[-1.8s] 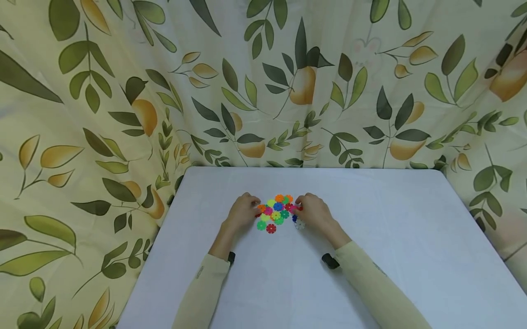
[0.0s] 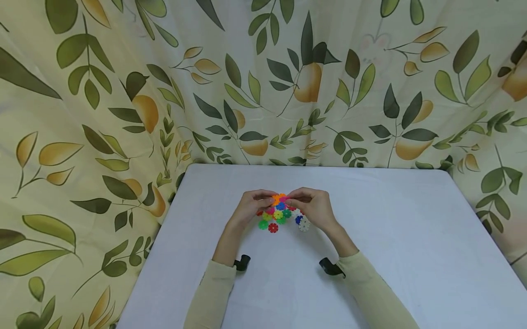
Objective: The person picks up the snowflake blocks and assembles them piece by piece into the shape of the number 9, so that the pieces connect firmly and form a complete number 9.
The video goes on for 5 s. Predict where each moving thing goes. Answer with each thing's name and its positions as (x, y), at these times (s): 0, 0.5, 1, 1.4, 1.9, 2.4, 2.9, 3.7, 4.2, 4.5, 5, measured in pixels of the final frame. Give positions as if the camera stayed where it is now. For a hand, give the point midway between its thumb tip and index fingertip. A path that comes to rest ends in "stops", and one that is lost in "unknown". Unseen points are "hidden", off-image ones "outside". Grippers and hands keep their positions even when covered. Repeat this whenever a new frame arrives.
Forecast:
white snowflake block: (302, 226) (302, 226) (302, 226) (302, 226) (302, 226) (303, 224) (299, 219) (295, 198) stops
left hand: (285, 197) (286, 198) (289, 201) (288, 199) (282, 197) (282, 194) (283, 194) (292, 199) (293, 199) stops
right hand: (297, 200) (298, 200) (298, 202) (297, 203) (309, 217) (313, 225) (310, 220) (308, 198) stops

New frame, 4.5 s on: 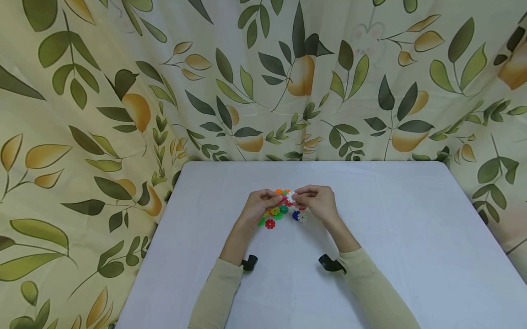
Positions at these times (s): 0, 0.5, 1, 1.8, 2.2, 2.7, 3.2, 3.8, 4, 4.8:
white snowflake block: (291, 196) (291, 197) (290, 198) (286, 198) (286, 197) (283, 196) stops
white snowflake block: (302, 217) (302, 217) (302, 217) (302, 217) (302, 217) (302, 217) (302, 215) (301, 199) (299, 193) (293, 192)
right hand: (303, 195) (302, 196) (301, 196) (301, 195) (302, 196) (308, 210) (311, 217) (309, 200) (308, 195) (305, 192)

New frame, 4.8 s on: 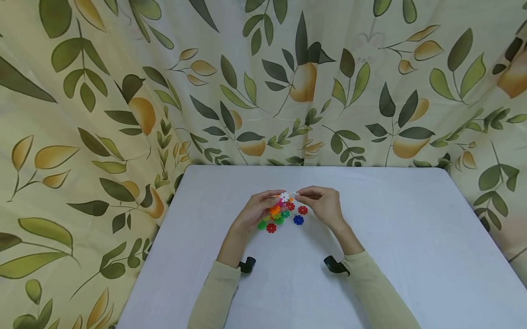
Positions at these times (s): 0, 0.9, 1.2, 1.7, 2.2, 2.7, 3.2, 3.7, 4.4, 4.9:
white snowflake block: (284, 196) (285, 199) (285, 199) (278, 198) (273, 197) (275, 201) stops
white snowflake block: (295, 196) (291, 196) (291, 195) (285, 194) (278, 193) (277, 194) (277, 195) (278, 195) (282, 199) (282, 200)
red snowflake block: (302, 210) (302, 210) (302, 210) (302, 210) (302, 210) (302, 211) (303, 210) (294, 197) stops
right hand: (306, 196) (304, 197) (304, 197) (303, 198) (311, 204) (313, 209) (312, 209) (306, 194) stops

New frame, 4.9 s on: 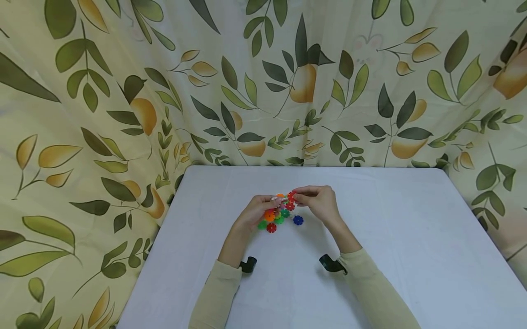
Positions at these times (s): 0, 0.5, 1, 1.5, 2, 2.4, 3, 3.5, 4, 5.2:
orange snowflake block: (269, 217) (270, 218) (270, 218) (267, 219) (268, 222) (277, 224) (277, 226) (276, 226) (277, 226) (271, 224)
white snowflake block: (275, 202) (276, 203) (274, 203) (272, 205) (270, 208) (275, 210) (276, 213) (277, 211) (277, 212) (268, 209)
red snowflake block: (291, 196) (291, 198) (288, 198) (280, 195) (278, 195) (280, 195) (283, 196) (284, 196) (285, 197) (274, 196)
dark blue snowflake block: (298, 220) (298, 220) (298, 220) (298, 220) (297, 220) (294, 206) (293, 194) (294, 194) (292, 194) (280, 191)
left hand: (291, 202) (292, 204) (292, 201) (289, 198) (288, 197) (289, 199) (291, 195) (292, 195) (293, 196) (284, 193)
right hand: (303, 194) (301, 196) (303, 194) (305, 214) (308, 220) (306, 207) (306, 195) (306, 194) (305, 195) (301, 212)

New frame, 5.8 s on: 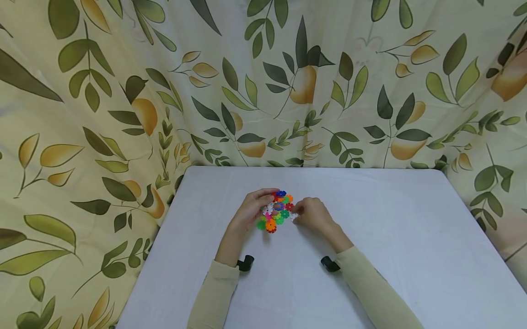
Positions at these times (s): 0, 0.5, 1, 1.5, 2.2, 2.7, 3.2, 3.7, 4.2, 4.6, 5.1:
orange snowflake block: (271, 225) (271, 226) (271, 227) (272, 229) (274, 230) (273, 231) (278, 232) stops
pink snowflake block: (268, 217) (270, 218) (270, 219) (271, 220) (273, 222) (271, 223) (273, 225) stops
white snowflake block: (268, 209) (269, 211) (269, 212) (271, 213) (273, 215) (269, 215) (269, 218) stops
white snowflake block: (294, 217) (295, 214) (295, 198) (295, 198) (294, 200) (289, 196) (282, 193) stops
red snowflake block: (289, 207) (289, 207) (289, 207) (289, 207) (289, 207) (289, 207) (289, 207) (291, 208) (291, 205) (289, 196) (290, 195)
right hand: (302, 217) (305, 210) (308, 195) (308, 194) (307, 196) (305, 193) (301, 204) (299, 207) (300, 204) (301, 196) (302, 196)

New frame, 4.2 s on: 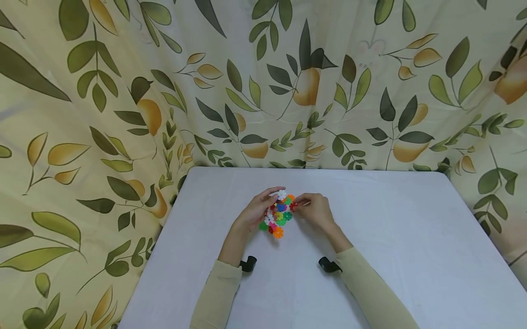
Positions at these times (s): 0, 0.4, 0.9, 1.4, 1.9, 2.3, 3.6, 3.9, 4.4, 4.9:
white snowflake block: (269, 219) (269, 220) (271, 220) (269, 222) (272, 222) (266, 221) (270, 227) stops
red snowflake block: (293, 206) (292, 197) (292, 196) (293, 196) (294, 197) (290, 197) (282, 197) stops
green snowflake block: (287, 216) (287, 216) (287, 216) (287, 216) (287, 216) (287, 216) (291, 203) (292, 196) stops
right hand: (302, 205) (303, 197) (304, 197) (303, 197) (302, 198) (300, 198) (302, 203) (305, 194) stops

